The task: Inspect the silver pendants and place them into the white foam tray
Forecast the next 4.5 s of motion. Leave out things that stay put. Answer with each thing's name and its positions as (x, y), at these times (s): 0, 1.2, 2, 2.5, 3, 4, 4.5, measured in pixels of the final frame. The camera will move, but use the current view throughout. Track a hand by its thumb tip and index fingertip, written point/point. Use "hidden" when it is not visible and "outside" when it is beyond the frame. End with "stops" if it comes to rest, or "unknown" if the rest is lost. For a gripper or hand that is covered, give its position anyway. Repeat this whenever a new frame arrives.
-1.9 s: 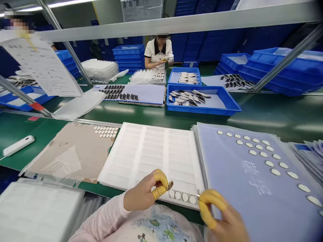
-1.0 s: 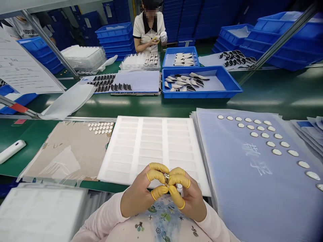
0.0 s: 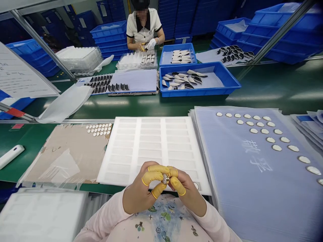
round silver pendant: (165, 179) (162, 182) (162, 182) (163, 184) (163, 186) (160, 176) (163, 178)
round silver pendant: (167, 179) (164, 181) (164, 182) (165, 184) (165, 186) (162, 176) (165, 178)
left hand: (161, 182)/(166, 179) (158, 174)/(161, 182) (160, 174)/(161, 180) (163, 181)/(163, 182) (164, 183)/(162, 182) (160, 182)/(164, 169) (165, 183)/(171, 170)
right hand: (170, 176)/(168, 187) (165, 184)/(161, 175) (163, 185)/(160, 172) (164, 188)/(159, 175) (165, 185)/(161, 180) (169, 175)/(165, 169) (162, 183)/(160, 174)

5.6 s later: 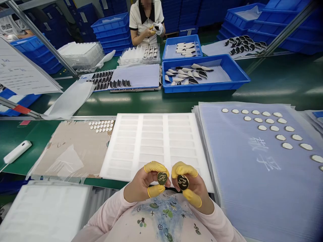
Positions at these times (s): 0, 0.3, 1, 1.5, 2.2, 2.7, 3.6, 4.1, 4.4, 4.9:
round silver pendant: (162, 178) (163, 180) (160, 171) hidden hidden hidden hidden hidden hidden hidden
round silver pendant: (183, 182) (172, 193) (185, 179) (184, 179) (179, 186) (172, 184) (167, 181) stops
left hand: (164, 190)/(164, 173) (166, 189)/(165, 173) (161, 177)/(163, 167) (157, 183)/(158, 181) (161, 177)/(163, 180) (166, 181)/(163, 187) (167, 171)/(166, 184) (163, 169)/(163, 181) (164, 172)/(163, 180) (163, 169)/(164, 178)
right hand: (182, 192)/(176, 174) (167, 200)/(169, 184) (184, 185)/(182, 171) (182, 182)/(181, 169) (181, 192)/(172, 175) (175, 195)/(168, 176) (165, 187)/(162, 173) (170, 187)/(166, 172) (169, 188)/(165, 172) (171, 188)/(165, 177)

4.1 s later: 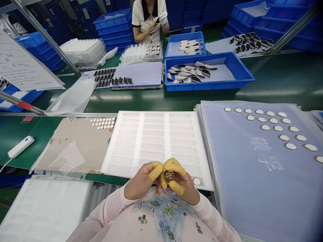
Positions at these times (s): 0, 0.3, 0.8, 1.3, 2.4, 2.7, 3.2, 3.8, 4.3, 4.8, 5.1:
round silver pendant: (169, 175) (168, 177) (168, 177) (164, 174) hidden hidden (155, 174) (159, 167) stops
white foam tray: (157, 145) (157, 145) (157, 145) (157, 145) (157, 145) (157, 145) (157, 145) (156, 146) (156, 140) (152, 140) (158, 138)
left hand: (163, 165)/(164, 177) (165, 169)/(163, 176) (163, 165)/(165, 175) (161, 165)/(160, 174) (152, 172)/(150, 176) (153, 171)/(152, 175) (149, 176)/(158, 176) (111, 151)/(111, 145) (114, 145)/(115, 141) (118, 136)/(117, 130) (172, 123)/(176, 121)
right hand: (170, 184)/(166, 168) (169, 184)/(166, 169) (171, 185)/(165, 173) (168, 195)/(158, 192) (182, 186)/(173, 186) (180, 188)/(171, 187) (183, 188)/(174, 188) (179, 197)/(181, 201) (189, 181)/(184, 181) (205, 210)/(192, 199) (296, 173)/(284, 165)

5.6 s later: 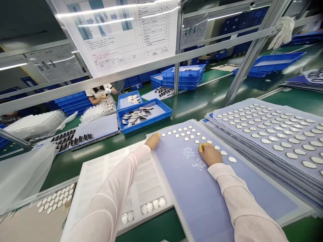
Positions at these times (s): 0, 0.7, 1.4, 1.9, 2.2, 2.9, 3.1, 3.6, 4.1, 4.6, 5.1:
round silver pendant: (164, 134) (165, 134) (148, 180) (125, 207) (118, 210) (119, 211) (118, 212) (116, 214) (117, 212) (122, 210) (119, 214)
round silver pendant: (203, 147) (205, 148) (164, 170) (130, 207) (121, 210) (121, 210) (120, 211) (119, 213) (120, 211) (124, 209) (121, 213)
left hand: (162, 142)/(162, 138) (166, 139)/(165, 136) (145, 187)/(144, 191) (122, 214)/(123, 217) (115, 218)/(116, 218) (118, 222)/(118, 217) (120, 223)/(118, 217) (117, 223)/(111, 216) (118, 220)/(113, 216) (118, 220)/(113, 209) (121, 217)/(122, 210)
right hand: (201, 147)/(201, 148) (202, 149)/(202, 149) (169, 175)/(168, 179) (132, 212)/(129, 218) (123, 214)/(118, 218) (124, 212)/(119, 218) (124, 213)/(119, 220) (125, 209)/(122, 213) (118, 211)/(122, 219) (121, 214)/(120, 216) (123, 213)/(115, 208)

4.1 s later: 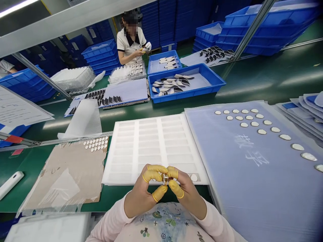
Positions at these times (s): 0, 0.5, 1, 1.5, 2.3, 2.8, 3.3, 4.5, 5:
round silver pendant: (165, 179) (168, 178) (164, 180) (163, 180) (164, 180) (160, 178) (153, 180) (153, 177) (143, 180)
round silver pendant: (167, 179) (170, 178) (166, 180) (164, 180) (166, 179) (162, 178) (166, 182) (162, 193) (167, 179)
left hand: (164, 186)/(161, 182) (164, 185)/(164, 177) (166, 184)/(165, 177) (163, 186)/(165, 173) (156, 178)/(160, 168) (159, 184)/(159, 174) (150, 182)/(155, 174) (149, 181)/(155, 173) (143, 180)/(146, 176)
right hand: (169, 181)/(167, 186) (166, 181)/(166, 183) (166, 180)/(161, 175) (171, 175)/(165, 167) (164, 183)/(161, 175) (163, 183)/(158, 174) (166, 189)/(163, 177) (161, 200)/(154, 183) (166, 185)/(163, 172)

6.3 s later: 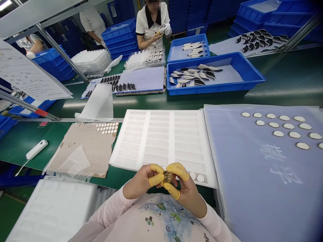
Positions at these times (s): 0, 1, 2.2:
left hand: (165, 176)/(163, 178) (141, 167)/(142, 170) (155, 160)/(155, 167)
right hand: (166, 181)/(167, 170) (173, 169)/(168, 175) (259, 221)/(243, 212)

